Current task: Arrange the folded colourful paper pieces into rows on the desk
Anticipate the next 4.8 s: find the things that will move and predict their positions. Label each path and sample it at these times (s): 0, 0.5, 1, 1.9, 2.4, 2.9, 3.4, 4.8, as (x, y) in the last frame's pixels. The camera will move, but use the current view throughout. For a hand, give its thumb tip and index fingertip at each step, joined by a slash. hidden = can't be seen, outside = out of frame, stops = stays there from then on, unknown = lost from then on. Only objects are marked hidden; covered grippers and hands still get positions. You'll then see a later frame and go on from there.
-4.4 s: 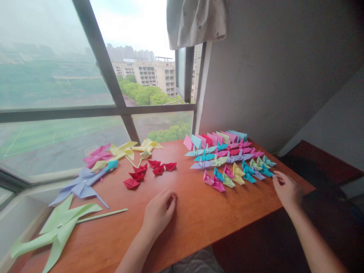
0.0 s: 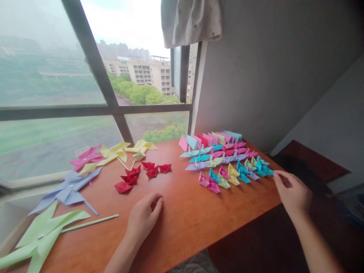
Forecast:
red paper boat: (165, 168) (165, 168) (165, 168) (165, 168) (165, 169) (166, 170) (198, 200) (213, 200)
right hand: (277, 175)/(275, 172) (278, 174)/(276, 172) (274, 175)/(272, 172) (192, 190)/(187, 189) (172, 169)/(168, 164) (173, 171)/(171, 173) (208, 208)/(204, 206) (221, 208)/(218, 205)

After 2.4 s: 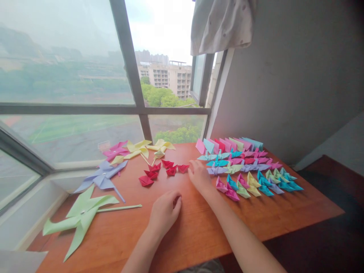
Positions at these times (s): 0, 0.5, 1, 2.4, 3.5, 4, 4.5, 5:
red paper boat: (183, 168) (185, 169) (216, 202) (232, 206) stops
left hand: (178, 199)/(181, 201) (179, 199)/(182, 201) (180, 200)/(181, 202) (179, 200)/(181, 201) (179, 200)/(181, 202) (180, 200)/(181, 202) (180, 200)/(182, 202) (156, 183)/(157, 178)
right hand: (190, 169)/(186, 163) (192, 171)/(189, 172) (227, 212)/(222, 209) (240, 215)/(237, 211) (231, 217)/(227, 212) (244, 216)/(241, 213) (247, 220)/(244, 216) (204, 214)/(198, 214)

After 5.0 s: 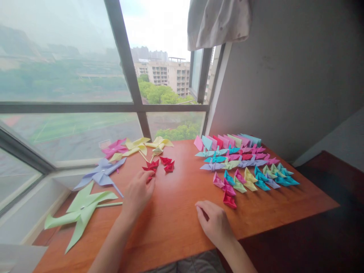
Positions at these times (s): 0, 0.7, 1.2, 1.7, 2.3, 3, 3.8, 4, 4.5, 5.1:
red paper boat: (142, 178) (139, 178) (188, 204) (192, 207) (249, 202) (241, 200) stops
left hand: (154, 179)/(155, 175) (149, 179)/(145, 172) (188, 204)/(189, 196) (192, 208)/(194, 202) (192, 209)/(194, 209) (192, 209)/(194, 209) (150, 175)/(151, 172) (142, 169)/(142, 164) (140, 173)/(142, 170) (145, 175)/(147, 174)
right hand: (201, 208)/(195, 209) (203, 208)/(197, 208) (200, 212)/(196, 205) (204, 210)/(200, 210) (258, 213)/(257, 209) (250, 208)/(250, 202) (201, 213)/(195, 212) stops

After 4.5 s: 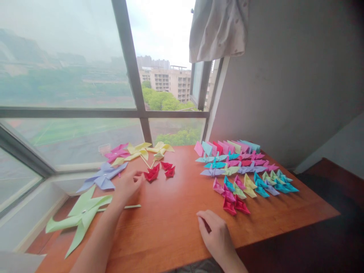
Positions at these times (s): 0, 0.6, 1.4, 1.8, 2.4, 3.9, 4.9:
red paper boat: (151, 177) (154, 178) (185, 209) (192, 213) (258, 204) (252, 203) (252, 203)
left hand: (142, 177)/(143, 175) (147, 179)/(148, 179) (174, 209)/(177, 212) (178, 211)/(181, 209) (179, 214)/(183, 213) (179, 213)/(183, 213) (166, 179)/(168, 177)
right hand: (202, 218)/(196, 218) (202, 219)/(196, 219) (202, 218)/(198, 213) (203, 218)/(198, 218) (271, 216)/(270, 212) (248, 215)/(249, 215) (220, 225)/(218, 228)

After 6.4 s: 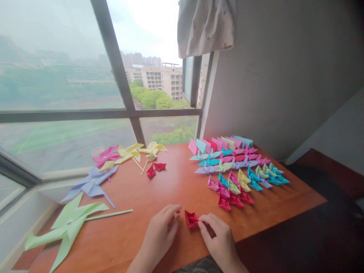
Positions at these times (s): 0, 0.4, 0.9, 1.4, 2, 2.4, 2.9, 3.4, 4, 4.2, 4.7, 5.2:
red paper boat: (192, 220) (232, 201) (257, 194) stops
red paper boat: (151, 172) (151, 172) (151, 172) (151, 172) (151, 172) (151, 172) (152, 174) (188, 214) (189, 216) (196, 211) (272, 192) (267, 191)
left hand: (177, 217)/(183, 211) (177, 216)/(182, 214) (177, 216)/(182, 214) (177, 216)/(182, 214) (163, 196)/(167, 194) (146, 177)/(147, 173) (147, 179)/(150, 178) (176, 217)/(183, 218) (177, 216)/(185, 214) (176, 215)/(182, 207) (176, 215)/(182, 213) (176, 215)/(182, 214)
right hand: (201, 222)/(197, 224) (244, 215)/(240, 212) (267, 204)/(265, 199) (266, 203)/(264, 196) (205, 218)/(199, 213) (204, 216)/(198, 214) (203, 216)/(197, 213) (200, 215)/(196, 210) (200, 216)/(195, 217) (210, 217)/(205, 215) (284, 201)/(284, 199) (274, 197)/(274, 195)

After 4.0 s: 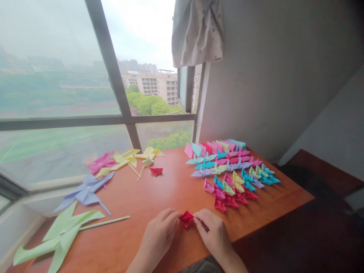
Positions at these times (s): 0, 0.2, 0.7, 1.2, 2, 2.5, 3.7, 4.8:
red paper boat: (187, 219) (193, 214) (264, 192) (260, 191) stops
red paper boat: (156, 171) (156, 171) (156, 171) (156, 171) (156, 171) (156, 171) (161, 176) (230, 199)
left hand: (175, 220)/(183, 218) (174, 219)/(180, 211) (173, 220)/(180, 217) (174, 219)/(179, 218) (173, 219)/(179, 219) (171, 217)/(177, 216) (156, 174)/(158, 176) (174, 210)/(175, 214)
right hand: (197, 219)/(193, 220) (207, 219)/(202, 218) (276, 200)/(276, 198) (268, 197)/(268, 195) (260, 201)/(258, 198) (254, 204)/(252, 199) (192, 213)/(186, 215) (239, 207)/(238, 205)

